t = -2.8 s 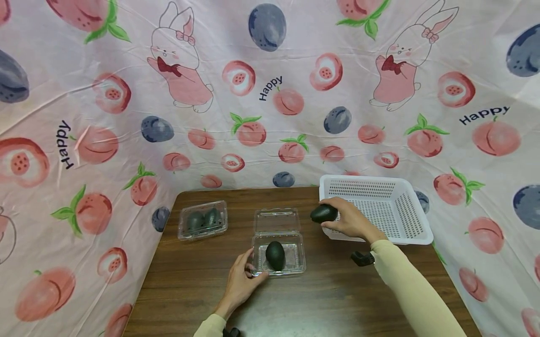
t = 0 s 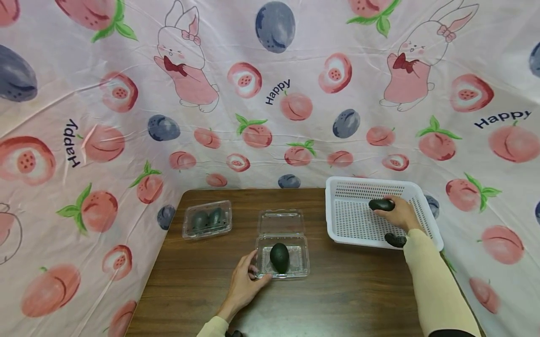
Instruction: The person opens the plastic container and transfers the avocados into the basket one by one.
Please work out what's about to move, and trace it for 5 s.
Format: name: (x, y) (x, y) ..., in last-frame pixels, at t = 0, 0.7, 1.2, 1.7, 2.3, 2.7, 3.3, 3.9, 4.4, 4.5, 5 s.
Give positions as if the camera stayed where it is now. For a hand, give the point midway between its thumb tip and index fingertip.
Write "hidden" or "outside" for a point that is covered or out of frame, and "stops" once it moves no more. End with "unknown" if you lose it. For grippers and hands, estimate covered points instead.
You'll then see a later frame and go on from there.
dark green avocado: (381, 205) (377, 217) stops
right hand: (368, 204) (366, 217) (367, 223) (367, 224) (366, 219) (364, 214) (357, 208) (337, 210) (316, 217) (312, 219) (295, 229)

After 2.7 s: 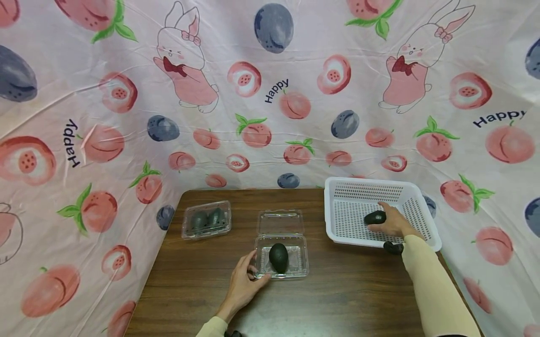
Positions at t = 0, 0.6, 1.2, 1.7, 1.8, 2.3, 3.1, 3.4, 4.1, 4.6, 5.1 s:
right hand: (363, 214) (356, 208) (335, 210) (315, 218) (311, 219) (294, 229) (277, 248) (273, 252) (269, 257) stops

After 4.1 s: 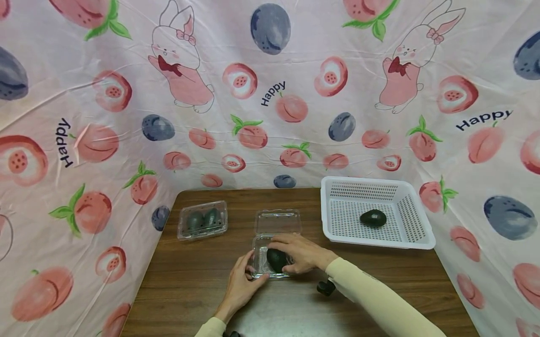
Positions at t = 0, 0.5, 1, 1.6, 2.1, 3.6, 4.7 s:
dark green avocado: (278, 259) (277, 261) (278, 262) (278, 263) (278, 262) (281, 250) (294, 233)
right hand: (266, 257) (265, 259) (266, 261) (265, 260) (265, 260) (269, 248) (282, 232)

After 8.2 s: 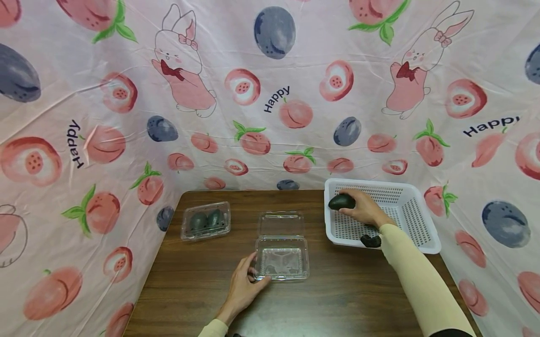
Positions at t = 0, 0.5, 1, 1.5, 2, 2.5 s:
dark green avocado: (342, 201) (346, 204) (348, 210) (347, 216) stops
right hand: (329, 201) (333, 202) (337, 209) (335, 216) stops

